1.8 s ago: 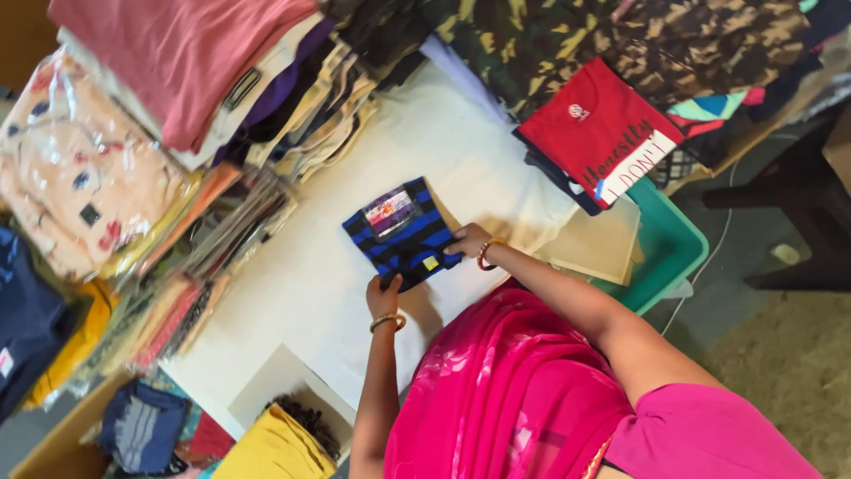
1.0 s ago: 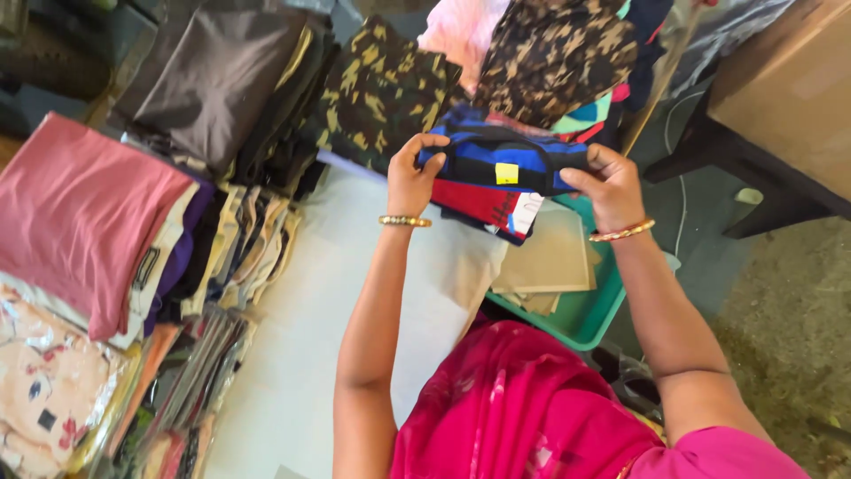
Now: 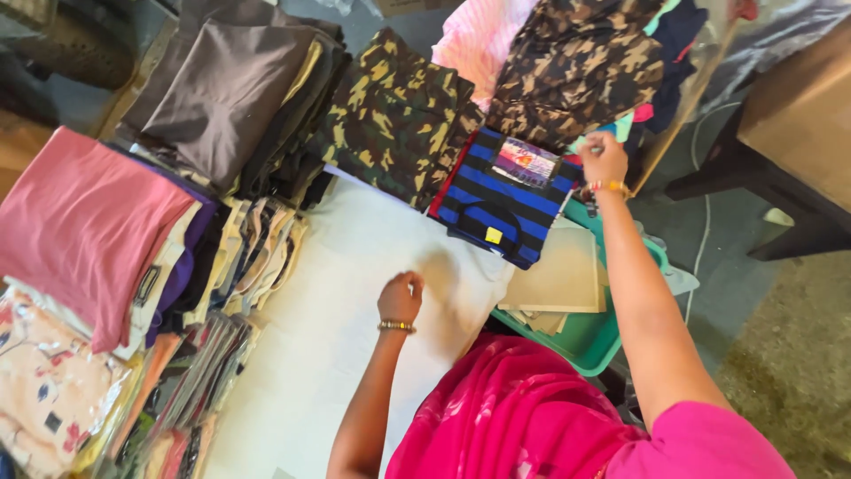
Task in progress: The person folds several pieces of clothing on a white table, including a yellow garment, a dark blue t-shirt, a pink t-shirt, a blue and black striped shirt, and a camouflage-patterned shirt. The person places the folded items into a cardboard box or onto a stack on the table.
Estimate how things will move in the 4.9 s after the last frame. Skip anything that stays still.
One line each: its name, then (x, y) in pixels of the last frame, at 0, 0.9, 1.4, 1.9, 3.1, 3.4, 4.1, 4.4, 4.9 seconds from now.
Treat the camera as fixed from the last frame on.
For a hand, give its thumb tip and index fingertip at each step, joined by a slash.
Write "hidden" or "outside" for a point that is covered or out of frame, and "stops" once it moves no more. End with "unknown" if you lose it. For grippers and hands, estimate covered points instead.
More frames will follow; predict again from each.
brown camouflage pants: (578, 73) (429, 189) (358, 244) (314, 371) (256, 375) (258, 358) (332, 334) (322, 338) (312, 352)
left hand: (417, 282)/(418, 283) (377, 312)/(344, 291) (294, 387)/(299, 388) outside/(231, 475) outside outside (280, 427)/(264, 430) (273, 419)/(243, 430) (247, 467)/(249, 474)

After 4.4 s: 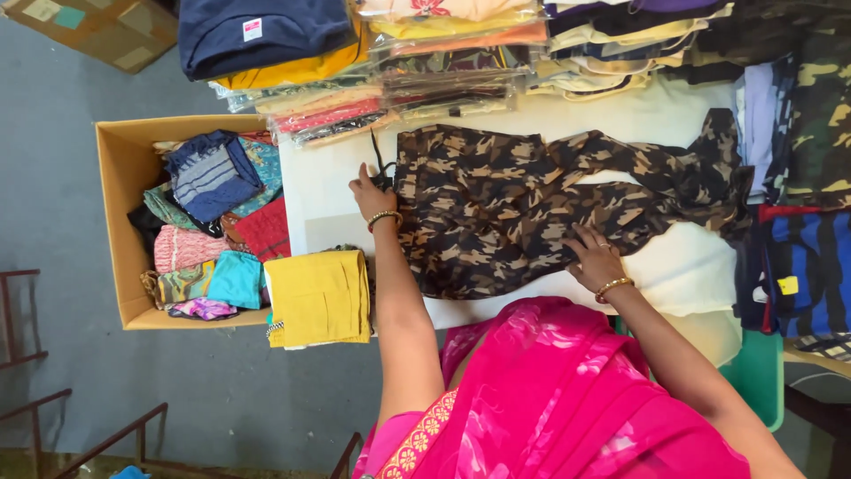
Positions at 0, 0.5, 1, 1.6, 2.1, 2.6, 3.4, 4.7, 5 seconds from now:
brown camouflage pants: (539, 206) (540, 208) (544, 207) (539, 205) (521, 199) (543, 197) (517, 226) (483, 208) (468, 198)
left hand: (390, 189)/(367, 167) (350, 195)/(342, 200) (425, 214)/(423, 208) (432, 290)/(417, 276) (418, 292)/(411, 273) (426, 255)/(424, 245) (357, 245)/(348, 241) (257, 221)/(246, 211) (226, 214)/(216, 202)
right hand: (570, 269)/(562, 240) (579, 267)/(574, 244) (588, 261)/(576, 242) (498, 192)/(495, 186) (421, 165)/(419, 140) (436, 221)/(440, 211) (596, 180)/(596, 171) (655, 203)/(659, 197) (682, 191)/(689, 185)

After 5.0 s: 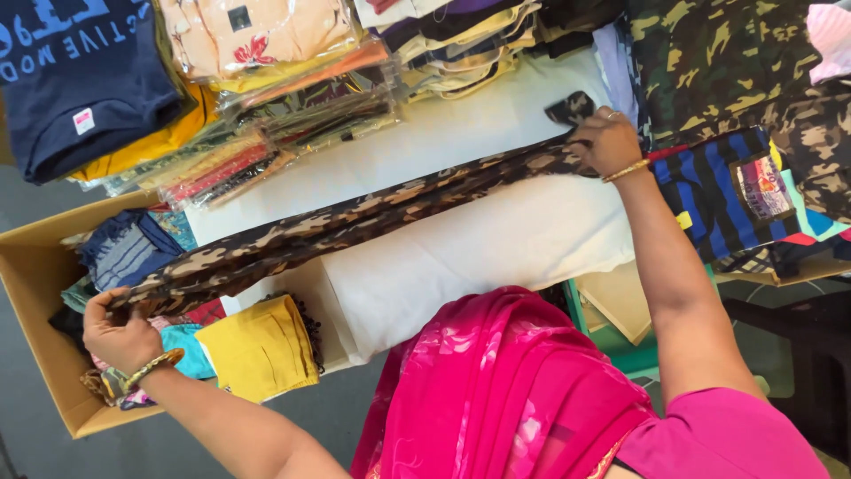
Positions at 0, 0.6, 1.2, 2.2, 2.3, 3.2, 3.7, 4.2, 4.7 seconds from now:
brown camouflage pants: (372, 216) (361, 136) (376, 204) (379, 197) (377, 196) (356, 140) (406, 200) (345, 204) (340, 206)
left hand: (143, 300)/(126, 294) (116, 254)/(97, 254) (188, 291)/(182, 292) (189, 286)/(166, 282) (189, 286)/(166, 282) (114, 235)/(79, 233) (206, 270)/(184, 261) (317, 200)/(335, 198) (329, 221)/(320, 201)
right hand: (572, 149)/(576, 142) (613, 85)/(616, 84) (546, 171)/(547, 167) (592, 143)/(615, 156) (591, 143)/(605, 156) (646, 65)/(650, 69) (628, 162)/(642, 158) (408, 220)/(403, 193) (455, 184)/(468, 178)

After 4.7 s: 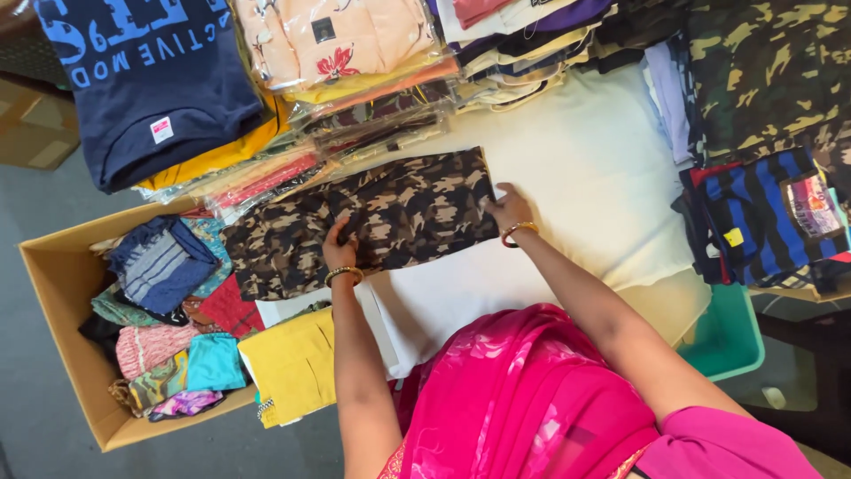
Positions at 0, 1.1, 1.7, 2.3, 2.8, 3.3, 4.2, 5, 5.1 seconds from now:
brown camouflage pants: (366, 222) (469, 205) (464, 202) (481, 219) (487, 214) (476, 215) stops
left hand: (354, 236)/(346, 216) (415, 226)/(401, 196) (365, 237)/(339, 235) (403, 263)/(389, 250) (467, 250)/(456, 227) (424, 254)/(414, 221) (440, 242)/(419, 219) (429, 245)/(410, 225) (424, 251)/(406, 233)
right hand: (482, 203)/(495, 197) (540, 228)/(547, 200) (565, 194)/(582, 181) (575, 202)/(584, 180) (542, 205)/(549, 171) (521, 227)/(529, 192) (540, 202)/(549, 170) (563, 198)/(593, 165) (561, 199)/(587, 174)

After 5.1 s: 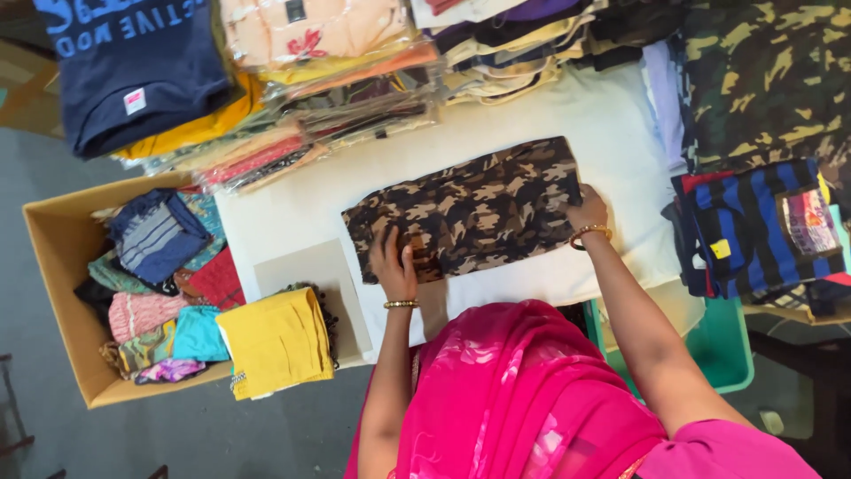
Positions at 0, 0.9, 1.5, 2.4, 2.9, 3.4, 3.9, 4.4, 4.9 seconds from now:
brown camouflage pants: (464, 212) (409, 235) (408, 236) (421, 212) (421, 215) (428, 215) (436, 204) (457, 215) (461, 215)
left hand: (408, 245)/(392, 225) (371, 255)/(359, 247) (379, 242)/(376, 231) (445, 255)/(431, 229) (444, 255)/(428, 228) (415, 253)/(385, 250) (412, 228)/(390, 208) (431, 260)/(423, 255) (439, 251)/(428, 243)
right hand: (553, 202)/(582, 178) (471, 257)/(463, 225) (482, 248)/(480, 222) (461, 246)/(455, 222) (452, 254)/(441, 226) (466, 231)/(480, 202) (478, 213)/(477, 190) (497, 244)/(504, 226) (497, 235)/(501, 221)

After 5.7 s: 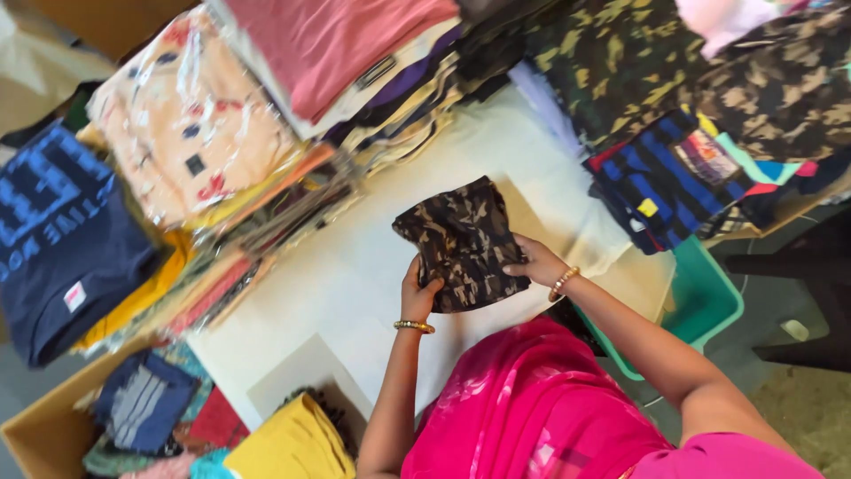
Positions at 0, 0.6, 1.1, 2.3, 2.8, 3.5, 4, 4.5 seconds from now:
brown camouflage pants: (465, 245) (686, 14) (656, 13) (618, 16) stops
brown camouflage pants: (781, 93) (781, 93) (781, 93) (767, 79) (693, 124) (482, 251) (431, 236) (374, 213)
left hand: (440, 280)/(430, 250) (597, 20)/outside (617, 18)/outside (493, 183)/(484, 146) (451, 195)/(436, 161) (281, 327)/(275, 306) (348, 271)/(326, 275) (224, 303)/(209, 301)
right hand: (505, 271)/(497, 238) (643, 109)/(681, 75) (658, 44)/(678, 19) (709, 85)/(723, 78) unknown

